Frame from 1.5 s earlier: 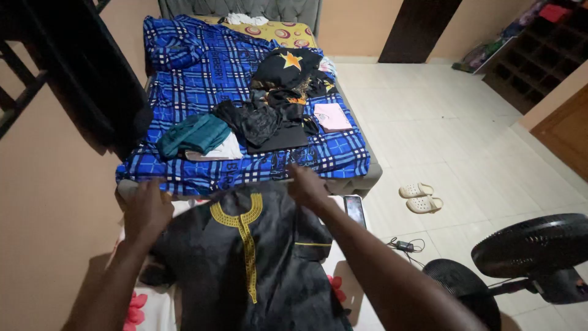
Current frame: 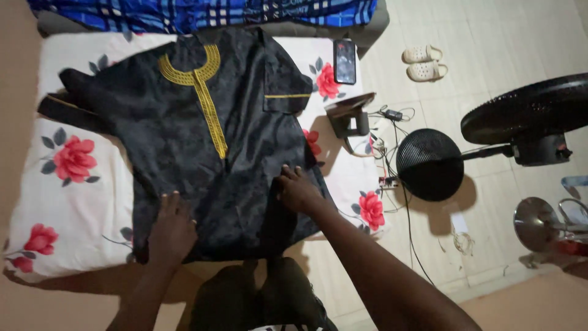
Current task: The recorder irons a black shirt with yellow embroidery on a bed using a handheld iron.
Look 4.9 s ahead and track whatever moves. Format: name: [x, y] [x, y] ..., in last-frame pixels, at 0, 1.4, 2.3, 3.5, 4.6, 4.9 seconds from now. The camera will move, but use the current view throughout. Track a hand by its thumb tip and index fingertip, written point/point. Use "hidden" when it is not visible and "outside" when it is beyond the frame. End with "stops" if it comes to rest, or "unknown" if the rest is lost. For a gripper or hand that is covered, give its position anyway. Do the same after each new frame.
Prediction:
black shirt with yellow embroidery: [219, 145] [227, 155] [229, 160] [223, 168] [205, 155] [203, 155]
left hand: [194, 222]/[188, 202] [158, 236]/[147, 222] [142, 240]/[142, 230] [125, 232]/[115, 231] [136, 84]/[124, 62] [136, 68]/[136, 55]
right hand: [280, 196]/[279, 178] [321, 199]/[326, 197] [321, 196]/[319, 189] [319, 209]/[330, 204] [267, 94]/[266, 85] [265, 74]/[274, 72]

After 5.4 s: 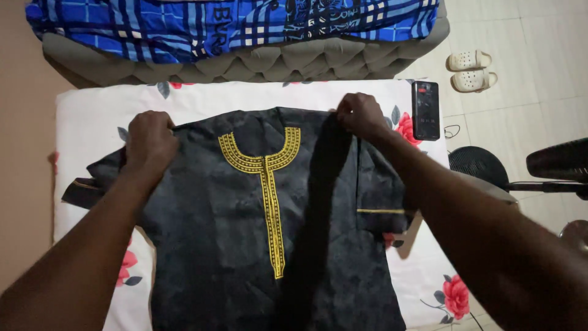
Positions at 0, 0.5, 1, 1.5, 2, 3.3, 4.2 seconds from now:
black shirt with yellow embroidery: [275, 244] [275, 242] [275, 247] [280, 248] [280, 243] [280, 221] [284, 230]
left hand: [171, 131]/[171, 126] [139, 162]/[132, 156] [217, 223]/[210, 189] [246, 270]/[257, 234] [305, 272]/[314, 249] [116, 197]/[118, 185] [56, 252]/[39, 246]
right hand: [337, 110]/[345, 110] [323, 161]/[322, 141] [277, 214]/[276, 180] [311, 241]/[313, 226] [378, 260]/[384, 239] [127, 196]/[121, 182] [162, 202]/[145, 182]

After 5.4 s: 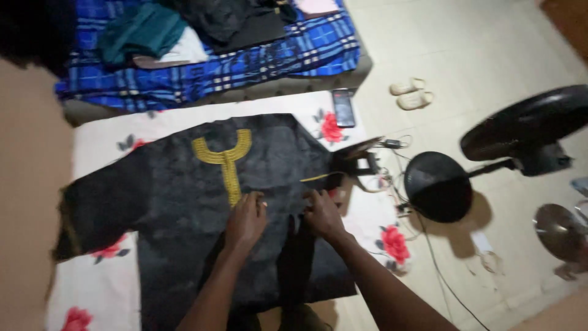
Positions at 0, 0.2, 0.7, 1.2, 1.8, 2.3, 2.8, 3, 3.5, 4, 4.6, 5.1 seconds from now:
black shirt with yellow embroidery: [235, 210] [246, 206] [246, 206] [246, 206] [246, 206] [246, 206] [246, 206] [246, 206] [246, 206] [246, 206] [243, 223] [241, 224]
handheld clothes iron: [356, 158] [356, 158] [356, 158] [371, 154] [443, 204] [428, 222] [410, 227] [417, 227] [416, 227] [409, 227] stops
left hand: [263, 204]/[259, 200] [315, 195]/[304, 176] [338, 181]/[326, 160] [324, 181]/[310, 162] [369, 215]/[355, 194] [368, 233]/[352, 212] [365, 237]/[349, 216] [372, 236]/[354, 215] [365, 232]/[348, 214] [348, 204]/[332, 188] [322, 177]/[308, 165] [328, 179]/[320, 183]
right hand: [306, 210]/[306, 196] [344, 192]/[350, 180] [375, 169]/[398, 163] [378, 160]/[385, 156] [446, 213]/[448, 216] [431, 234]/[427, 232] [410, 242]/[409, 232] [414, 241]/[412, 225] [415, 242]/[417, 223] [436, 238]/[431, 219] [355, 189]/[346, 162] [348, 198]/[333, 158]

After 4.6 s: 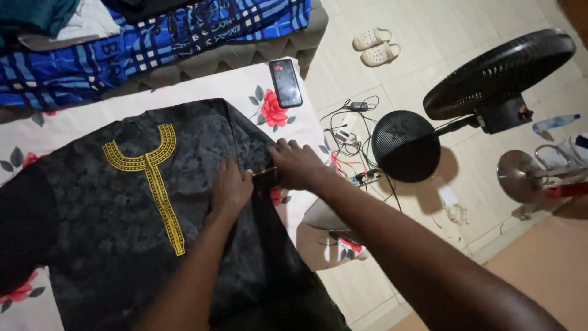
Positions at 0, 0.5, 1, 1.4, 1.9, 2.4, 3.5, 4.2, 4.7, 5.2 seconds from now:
left hand: [249, 169]/[233, 156] [263, 168]/[257, 171] [269, 131]/[270, 127] [285, 155]/[287, 148] [222, 216]/[225, 211] [174, 274]/[176, 264] [204, 259]/[189, 233] [107, 245]/[78, 230] [119, 199]/[95, 181] [100, 152]/[78, 132]
right hand: [285, 181]/[272, 150] [281, 189]/[263, 145] [322, 110]/[320, 126] [319, 130]/[325, 136] [277, 136]/[278, 135] [210, 239]/[203, 226] [230, 235]/[238, 209] [176, 230]/[168, 205] [164, 186]/[165, 161] [161, 127]/[167, 104]

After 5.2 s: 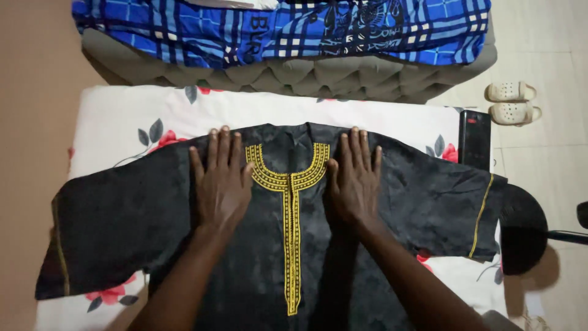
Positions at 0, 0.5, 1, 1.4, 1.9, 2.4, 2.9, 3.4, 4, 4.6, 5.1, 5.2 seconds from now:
left hand: [251, 165]/[235, 133] [231, 153]/[223, 122] [282, 187]/[280, 156] [244, 243]/[232, 209] [305, 299]/[301, 264] outside/[347, 292] outside outside outside outside outside/[433, 330] outside/[425, 321]
right hand: [331, 161]/[343, 134] [348, 147]/[358, 120] [287, 188]/[288, 157] [308, 225]/[318, 194] [330, 280]/[345, 253] outside/[387, 310] outside outside/[290, 330] outside outside outside outside

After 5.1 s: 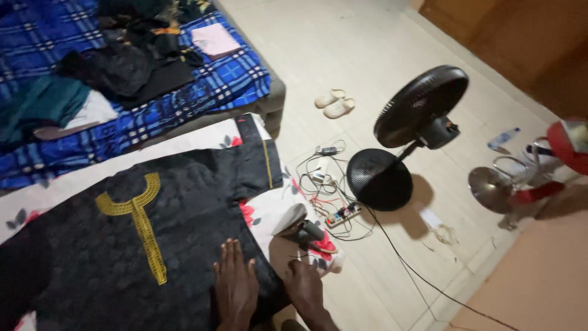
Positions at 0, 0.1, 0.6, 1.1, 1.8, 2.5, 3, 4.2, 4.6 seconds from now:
handheld clothes iron: [297, 227] [297, 227] [297, 227] [297, 220] [283, 219] [236, 182] [151, 194] [170, 248] [151, 250]
left hand: [251, 260]/[234, 242] [253, 260]/[236, 242] [265, 249]/[249, 229] [270, 244]/[256, 222] [251, 249]/[236, 227] [219, 268]/[202, 248] [179, 293]/[150, 280] [124, 300]/[108, 283] [132, 298]/[128, 274]
right hand: [287, 268]/[288, 262] [299, 271]/[302, 268] [309, 243]/[335, 218] [305, 237]/[309, 224] [291, 229]/[295, 222] [236, 169]/[249, 172] [160, 191]/[162, 166] [171, 238]/[186, 223] [152, 245]/[168, 240]

